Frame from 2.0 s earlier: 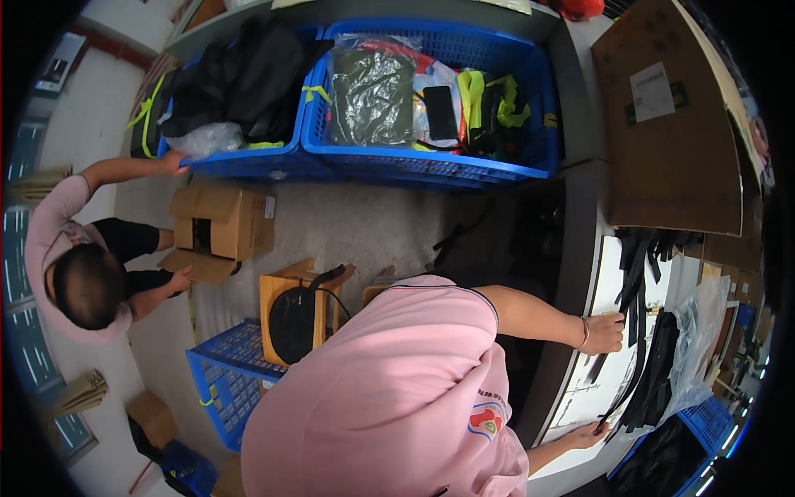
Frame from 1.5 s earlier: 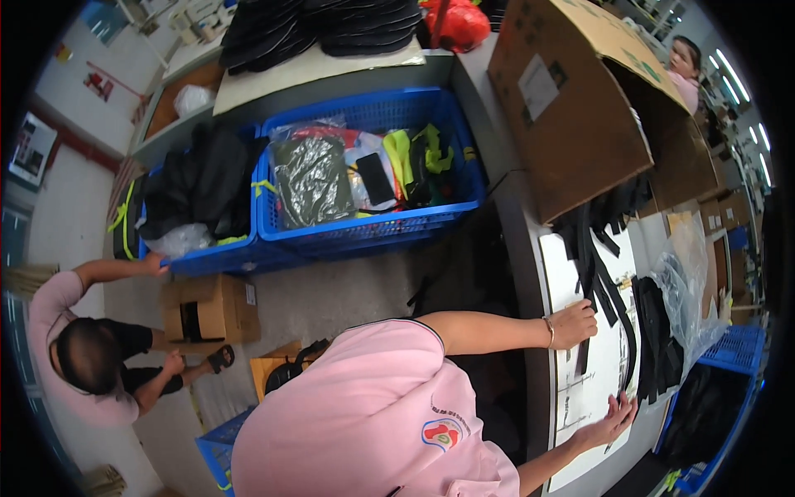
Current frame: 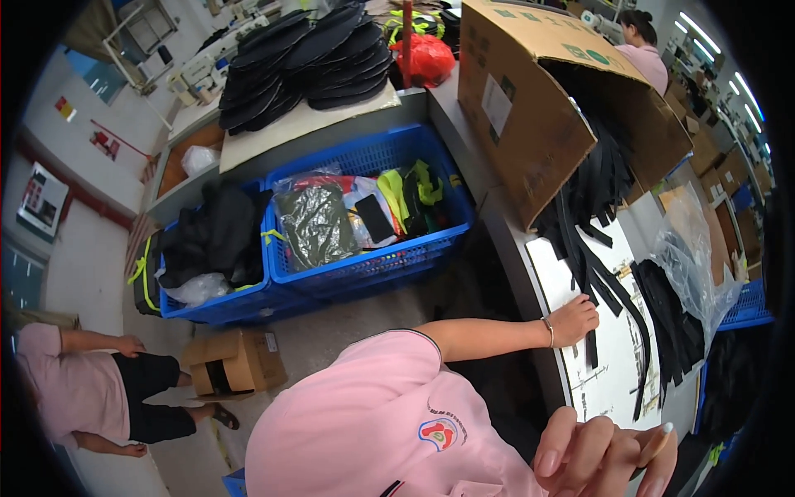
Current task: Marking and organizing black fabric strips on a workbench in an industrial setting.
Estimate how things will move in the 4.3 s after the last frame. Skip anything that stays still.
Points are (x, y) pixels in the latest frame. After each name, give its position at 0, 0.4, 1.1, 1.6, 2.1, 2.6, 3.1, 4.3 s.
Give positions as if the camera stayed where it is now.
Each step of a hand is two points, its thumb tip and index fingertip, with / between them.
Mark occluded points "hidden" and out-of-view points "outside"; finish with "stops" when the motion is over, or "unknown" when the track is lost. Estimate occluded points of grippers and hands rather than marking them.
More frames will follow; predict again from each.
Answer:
black zipper strip: (588, 323) (588, 323) (588, 371) (586, 388) (585, 398) (591, 383) (585, 378) (587, 375)
marking pen: (657, 442) (623, 442) (557, 474) (557, 448) (566, 461) (583, 442) (559, 447) (566, 434)
left hand: (586, 327)/(589, 326) (585, 328)/(587, 328) (579, 413)/(585, 412) (559, 360)/(583, 342) (553, 347)/(566, 341) (570, 321)/(579, 317) (544, 338)/(563, 329) (548, 321)/(560, 302)
right hand: outside outside/(594, 493) (570, 450)/(586, 449) (559, 439)/(576, 436) (574, 445)/(590, 442) (589, 428)/(603, 427) (565, 433)/(583, 434) (569, 423)/(578, 426)

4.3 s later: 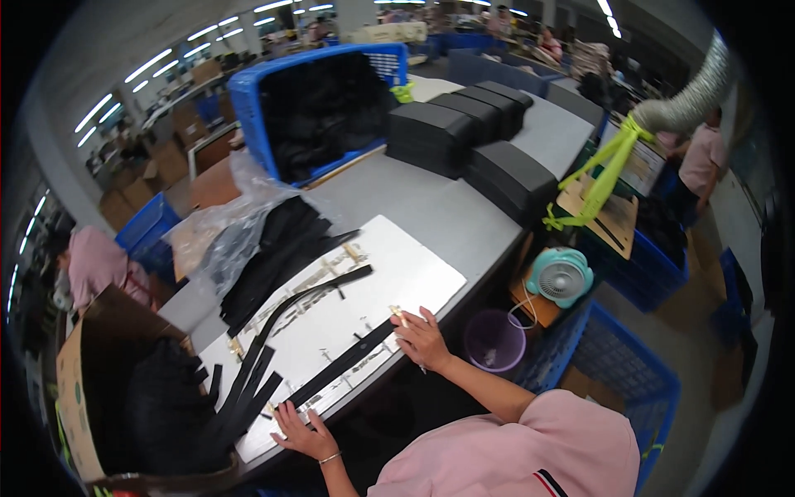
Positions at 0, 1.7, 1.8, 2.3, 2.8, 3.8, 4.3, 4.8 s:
marking pen: (409, 340) (436, 328) (436, 328) (434, 331) (427, 334) (409, 343) stops
left hand: (307, 412)/(286, 405) (343, 407)/(317, 397) (343, 407)/(318, 398) (297, 432)/(273, 410) outside (367, 408)/(357, 393) (336, 418)/(311, 402) (324, 412)/(293, 398)
right hand: (398, 343)/(397, 334) (430, 324)/(424, 316) (430, 324)/(424, 317) (426, 326)/(420, 318) (419, 329)/(414, 321) (401, 341)/(399, 331) stops

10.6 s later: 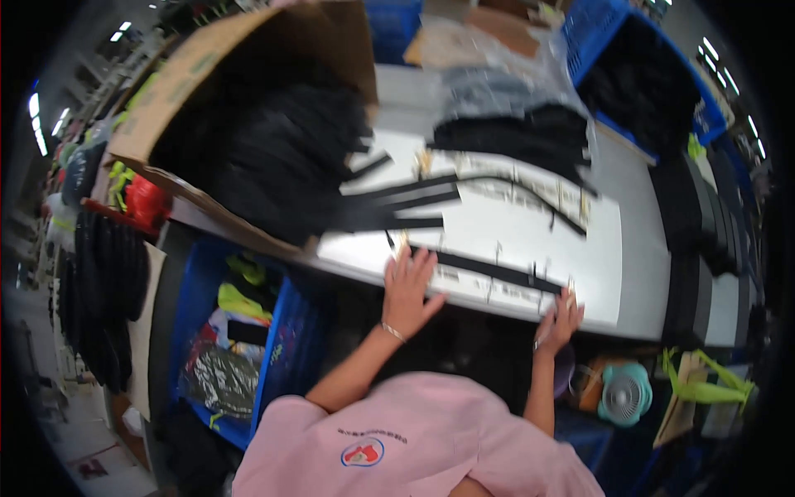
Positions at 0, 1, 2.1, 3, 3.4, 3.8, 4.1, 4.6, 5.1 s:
marking pen: (550, 327) (551, 324) (567, 303) (547, 314) (739, 318) (569, 291) (488, 248) (476, 257) (475, 260)
left hand: (443, 294)/(432, 257) (442, 284)/(436, 256) (462, 270)/(448, 246) (424, 274)/(419, 251) (426, 274)/(423, 250) (436, 281)/(430, 256) (440, 283)/(433, 258) stops
right hand: (552, 307)/(557, 298) (554, 306)/(558, 298) (567, 287)/(570, 280) (542, 304)/(554, 293) (744, 291)/(749, 279) (549, 261)/(543, 247) (458, 245)/(452, 248) (450, 251)/(451, 254) (449, 253)/(449, 256)

